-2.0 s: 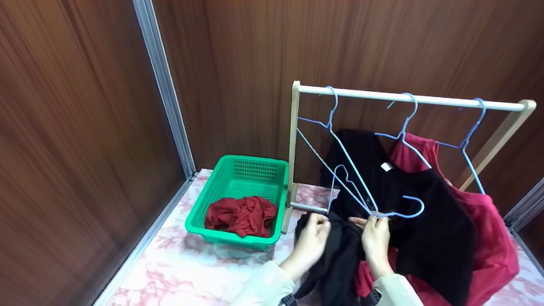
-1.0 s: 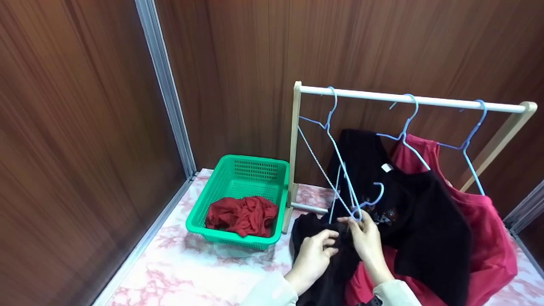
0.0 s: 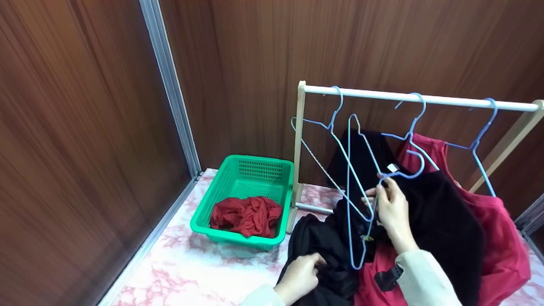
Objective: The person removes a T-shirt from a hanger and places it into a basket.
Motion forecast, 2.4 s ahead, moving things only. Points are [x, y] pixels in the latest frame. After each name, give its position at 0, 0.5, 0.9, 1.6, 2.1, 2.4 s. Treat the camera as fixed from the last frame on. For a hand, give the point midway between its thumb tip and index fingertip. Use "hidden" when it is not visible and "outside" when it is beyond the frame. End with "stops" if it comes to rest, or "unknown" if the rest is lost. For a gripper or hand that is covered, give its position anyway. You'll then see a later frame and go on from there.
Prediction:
plain black T-shirt: [325, 259] [326, 261] [326, 263] [327, 269] [315, 245] [301, 217]
blue wire hanger: [367, 185] [381, 174] [381, 172] [377, 158] [374, 152] [373, 150]
left hand: [323, 264] [311, 244] [316, 256] [313, 250] [301, 214] [287, 189]
right hand: [381, 177] [389, 161] [390, 164] [391, 153] [393, 148] [390, 147]

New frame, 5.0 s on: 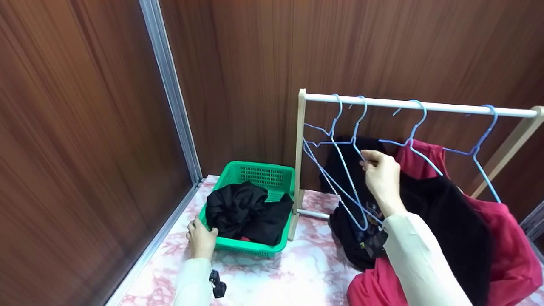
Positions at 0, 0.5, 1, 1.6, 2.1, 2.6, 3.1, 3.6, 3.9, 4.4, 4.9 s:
black printed T-shirt: [427, 212] [427, 212] [427, 212] [404, 213] [399, 211] [394, 208] [392, 206] [392, 206] [391, 203] [390, 200] [392, 205]
blue wire hanger: [409, 145] [409, 145] [409, 145] [405, 145] [403, 145] [403, 145] [404, 144] [405, 143] [409, 140] [419, 138] [431, 145]
right hand: [368, 155] [377, 155] [435, 153] [422, 158] [419, 160] [417, 161] [416, 160] [415, 159] [418, 157] [427, 154] [438, 165]

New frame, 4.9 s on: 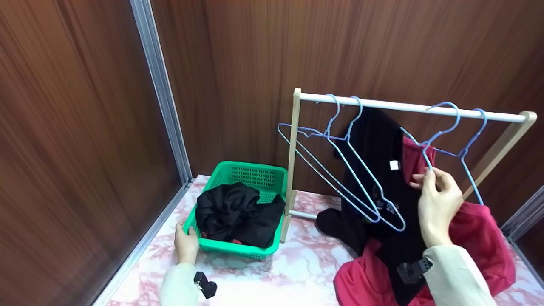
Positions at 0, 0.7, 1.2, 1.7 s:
black printed T-shirt: [391, 207] [388, 214] [386, 223] [381, 233]
blue wire hanger: [424, 147] [433, 177] [436, 194] [433, 215]
right hand: [430, 166] [436, 195] [436, 204] [435, 219]

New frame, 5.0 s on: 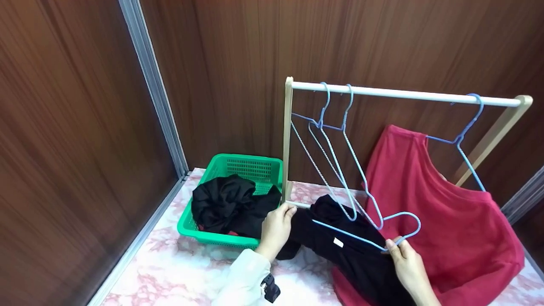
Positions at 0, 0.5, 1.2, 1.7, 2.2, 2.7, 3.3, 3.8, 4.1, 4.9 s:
black printed T-shirt: [348, 247] [349, 246] [350, 247] [348, 248] [339, 240] [337, 240] [334, 241] [335, 242] stops
blue wire hanger: [387, 247] [390, 245] [382, 234] [371, 224] [370, 227] [370, 227] [365, 220] [367, 217] [377, 209] [395, 202]
left hand: [301, 207] [297, 208] [301, 216] [335, 230] [354, 257] [361, 271] [353, 261] [358, 262] [356, 269] [336, 274]
right hand: [390, 241] [395, 238] [396, 231] [384, 222] [383, 227] [385, 227] [365, 223] [368, 220] [383, 208] [408, 199]

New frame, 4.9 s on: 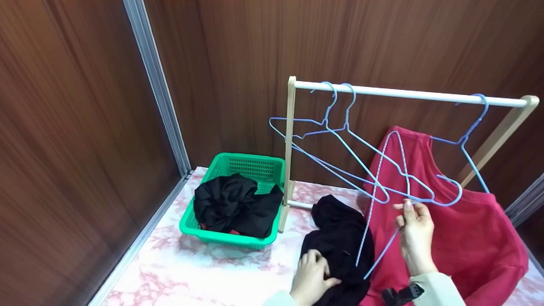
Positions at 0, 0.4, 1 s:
blue wire hanger: [398, 202] [407, 204] [412, 213]
left hand: [337, 274] [331, 263] [324, 272]

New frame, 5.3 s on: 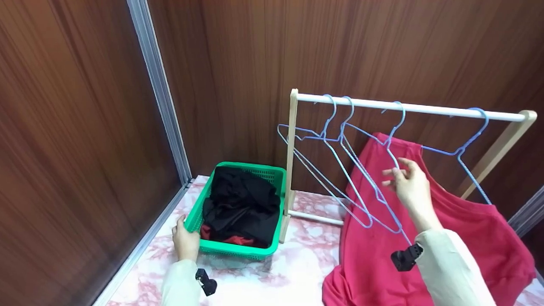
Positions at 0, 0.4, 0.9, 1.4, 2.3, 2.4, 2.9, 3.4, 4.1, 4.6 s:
pinkish-red T-shirt: [410, 229] [410, 229] [410, 229] [415, 231] [409, 230] [409, 230] [408, 227] [408, 227] [406, 230] [402, 240]
blue wire hanger: [457, 155] [457, 155] [457, 155] [456, 155] [451, 155] [452, 155] [460, 150] [471, 153] [468, 164] [461, 180]
right hand: [400, 160] [408, 164] [462, 165] [473, 183] [462, 184] [463, 185] [470, 180] [479, 185] [478, 192] [475, 208]

